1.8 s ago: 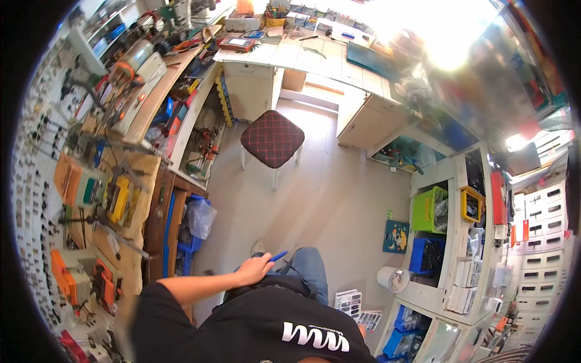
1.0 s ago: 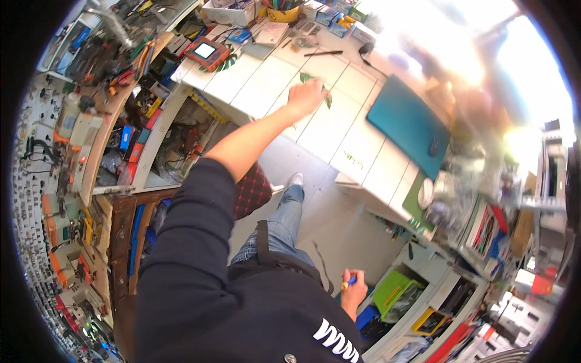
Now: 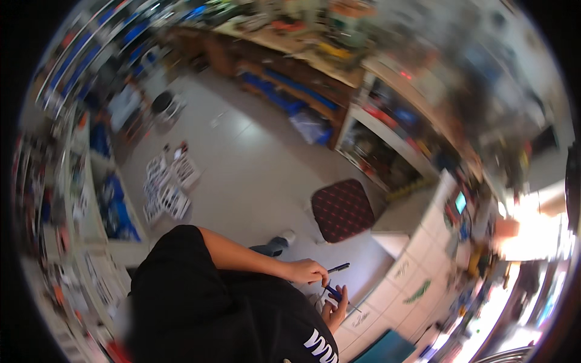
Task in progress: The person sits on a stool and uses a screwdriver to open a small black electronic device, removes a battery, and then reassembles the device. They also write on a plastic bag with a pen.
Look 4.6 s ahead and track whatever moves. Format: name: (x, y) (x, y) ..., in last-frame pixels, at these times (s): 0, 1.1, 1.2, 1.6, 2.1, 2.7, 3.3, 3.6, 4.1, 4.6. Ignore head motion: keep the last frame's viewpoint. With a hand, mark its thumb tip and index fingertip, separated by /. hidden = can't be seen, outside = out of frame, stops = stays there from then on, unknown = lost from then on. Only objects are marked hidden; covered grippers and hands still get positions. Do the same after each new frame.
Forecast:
blue precision screwdriver: (334, 293) (168, 102) (153, 105) (145, 91) (140, 84) (140, 54) (151, 46) (152, 46) (171, 37) (174, 34)
black marker pen: (337, 269) (167, 94) (163, 91) (151, 85) (140, 79) (143, 51) (154, 43) (155, 43) (173, 32) (173, 31)
wooden drawer: hidden hidden hidden (197, 33) (207, 41) (197, 39) (182, 30) stops
large clear zip bag of small bags: hidden hidden hidden hidden hidden (211, 47) (211, 47) (201, 62) (191, 45) (183, 39)
left hand: (323, 276)/(329, 280) (166, 104)/(169, 110) (153, 107)/(156, 111) (143, 92)/(146, 95) (137, 85)/(141, 87) (138, 55)/(137, 58) (149, 46)/(147, 50) (150, 47)/(148, 50) (170, 37)/(171, 39) (173, 33)/(174, 35)
right hand: (329, 303)/(344, 286) (222, 61)/(220, 58) (206, 49)/(204, 47) (197, 47)/(199, 42) (210, 51)/(216, 48) (195, 60)/(203, 59) (193, 53)/(197, 50) (195, 60)/(199, 57) (185, 38)/(190, 42) (178, 36)/(184, 36)

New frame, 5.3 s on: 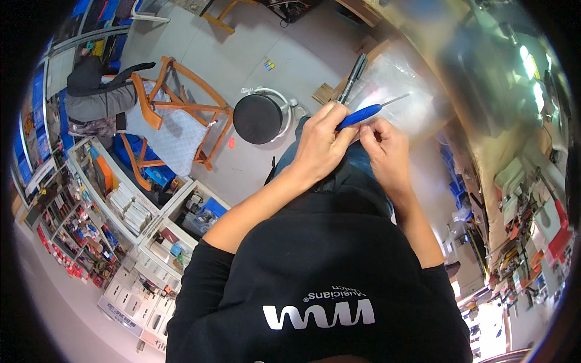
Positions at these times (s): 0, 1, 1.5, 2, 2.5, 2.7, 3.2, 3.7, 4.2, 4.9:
blue precision screwdriver: (360, 115) (360, 112) (357, 113) (352, 114) (343, 111) (344, 113) (333, 105) (316, 86) (337, 72) (371, 89)
black marker pen: (352, 79) (354, 74) (351, 75) (348, 74) (340, 72) (341, 73) (332, 71) (368, 86) (398, 84) (383, 45)
large clear zip bag of small bags: (379, 102) (359, 105) (355, 105) (358, 106) (345, 112) (345, 112) (356, 114) (358, 132) (364, 142) (372, 98)
left hand: (355, 128)/(349, 122) (363, 125)/(358, 124) (363, 125)/(357, 124) (358, 125)/(350, 123) (353, 122)/(345, 122) (355, 124)/(347, 124) (347, 118)/(340, 120) (324, 119)/(317, 118) (339, 111)/(335, 109) (375, 109)/(377, 76)
right hand: (363, 128)/(362, 133) (368, 122)/(374, 106) (363, 130)/(363, 116) (365, 121)/(370, 118) (354, 124)/(358, 112) (355, 126)/(356, 116) (370, 124)/(372, 122) (426, 124)/(422, 103) (409, 135)/(401, 114) (411, 119)/(416, 112)

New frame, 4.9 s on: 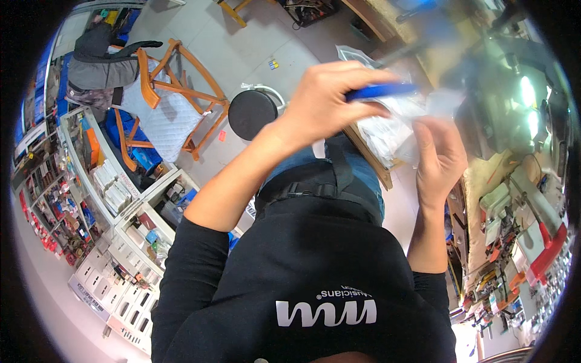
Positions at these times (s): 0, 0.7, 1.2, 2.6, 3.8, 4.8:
blue precision screwdriver: (381, 92) (418, 133) (353, 88) hidden (347, 195) (333, 200)
black marker pen: (399, 54) (423, 98) (349, 70) hidden (345, 176) (334, 190)
wooden drawer: (390, 127) (390, 127) (390, 127) (404, 107) (405, 163) hidden
large clear zip bag of small bags: (377, 104) (360, 103) (390, 127) hidden hidden hidden
stack of small clear zip bags: (436, 109) (410, 156) (431, 152) hidden (281, 209) (315, 161)
left hand: (382, 111)/(390, 81) (390, 136)/(399, 125) (338, 98)/(341, 86) (324, 58)/(335, 60) (345, 174)/(338, 168) (331, 187)/(325, 184)
right hand: (414, 126)/(419, 120) (407, 135)/(417, 135) (431, 145)/(432, 141) (399, 154)/(396, 152) (280, 201)/(285, 198) (307, 155)/(310, 156)

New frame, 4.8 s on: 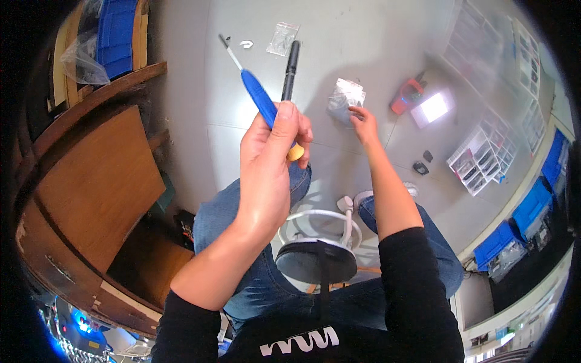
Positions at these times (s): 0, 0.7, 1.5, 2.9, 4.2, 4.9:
blue precision screwdriver: (260, 96) (344, 186) (298, 81) (297, 64) stops
black marker pen: (290, 73) (428, 213) (365, 134) (369, 142) (347, 100) (351, 101)
left hand: (281, 102)/(297, 132) (359, 210)/(348, 200) (298, 91)/(292, 83) (354, 152)/(353, 153) (329, 97)/(336, 77) (330, 96)/(336, 76)
right hand: (349, 115)/(348, 107) (451, 211)/(434, 198) (360, 139)/(358, 126) (359, 134)/(362, 144) (337, 94)/(340, 89) (340, 94)/(345, 92)

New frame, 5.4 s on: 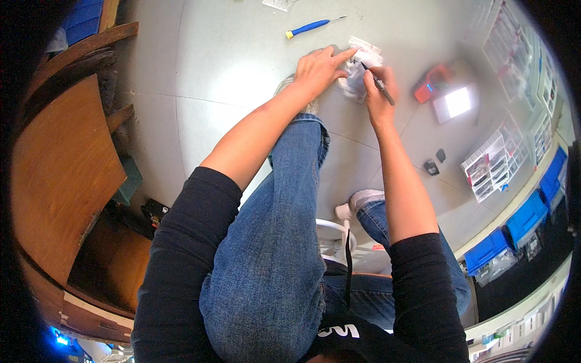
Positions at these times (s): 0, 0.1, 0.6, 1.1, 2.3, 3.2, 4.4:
black marker pen: (379, 83) (379, 84) (381, 66) (379, 81) (368, 112) (372, 91) (371, 85)
left hand: (346, 73)/(358, 49) (346, 74)/(357, 48) (345, 76)/(351, 42) (339, 81)/(349, 53) (340, 89)/(351, 60) (340, 81)/(354, 56) (340, 79)/(357, 55)
right hand: (368, 72)/(371, 71) (369, 72)/(373, 70) (369, 62)/(378, 50) (372, 75)/(377, 69) (357, 101)/(361, 96) (359, 78)/(362, 74) (357, 75)/(361, 74)

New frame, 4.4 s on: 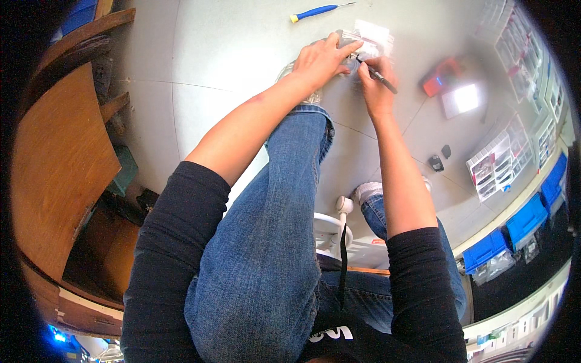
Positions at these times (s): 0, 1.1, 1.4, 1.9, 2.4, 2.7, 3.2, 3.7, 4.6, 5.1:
black marker pen: (378, 75) (381, 77) (386, 77) (385, 79) (388, 79) (387, 78) (386, 82) (398, 88) (392, 106) (377, 129)
left hand: (345, 68)/(363, 43) (346, 69)/(362, 45) (346, 68)/(363, 44) (346, 68)/(363, 43) (347, 68)/(364, 44) (346, 68)/(363, 43) (347, 68)/(364, 44) (347, 69)/(363, 45) (367, 101)/(387, 75) (369, 130)/(368, 121)
right hand: (363, 64)/(367, 63) (368, 65)/(372, 66) (372, 65)/(377, 67) (371, 68)/(377, 69) (374, 67)/(380, 68) (374, 68)/(379, 70) (373, 69)/(379, 71) (381, 73)/(385, 74) (374, 94)/(376, 98) (397, 128)/(384, 124)

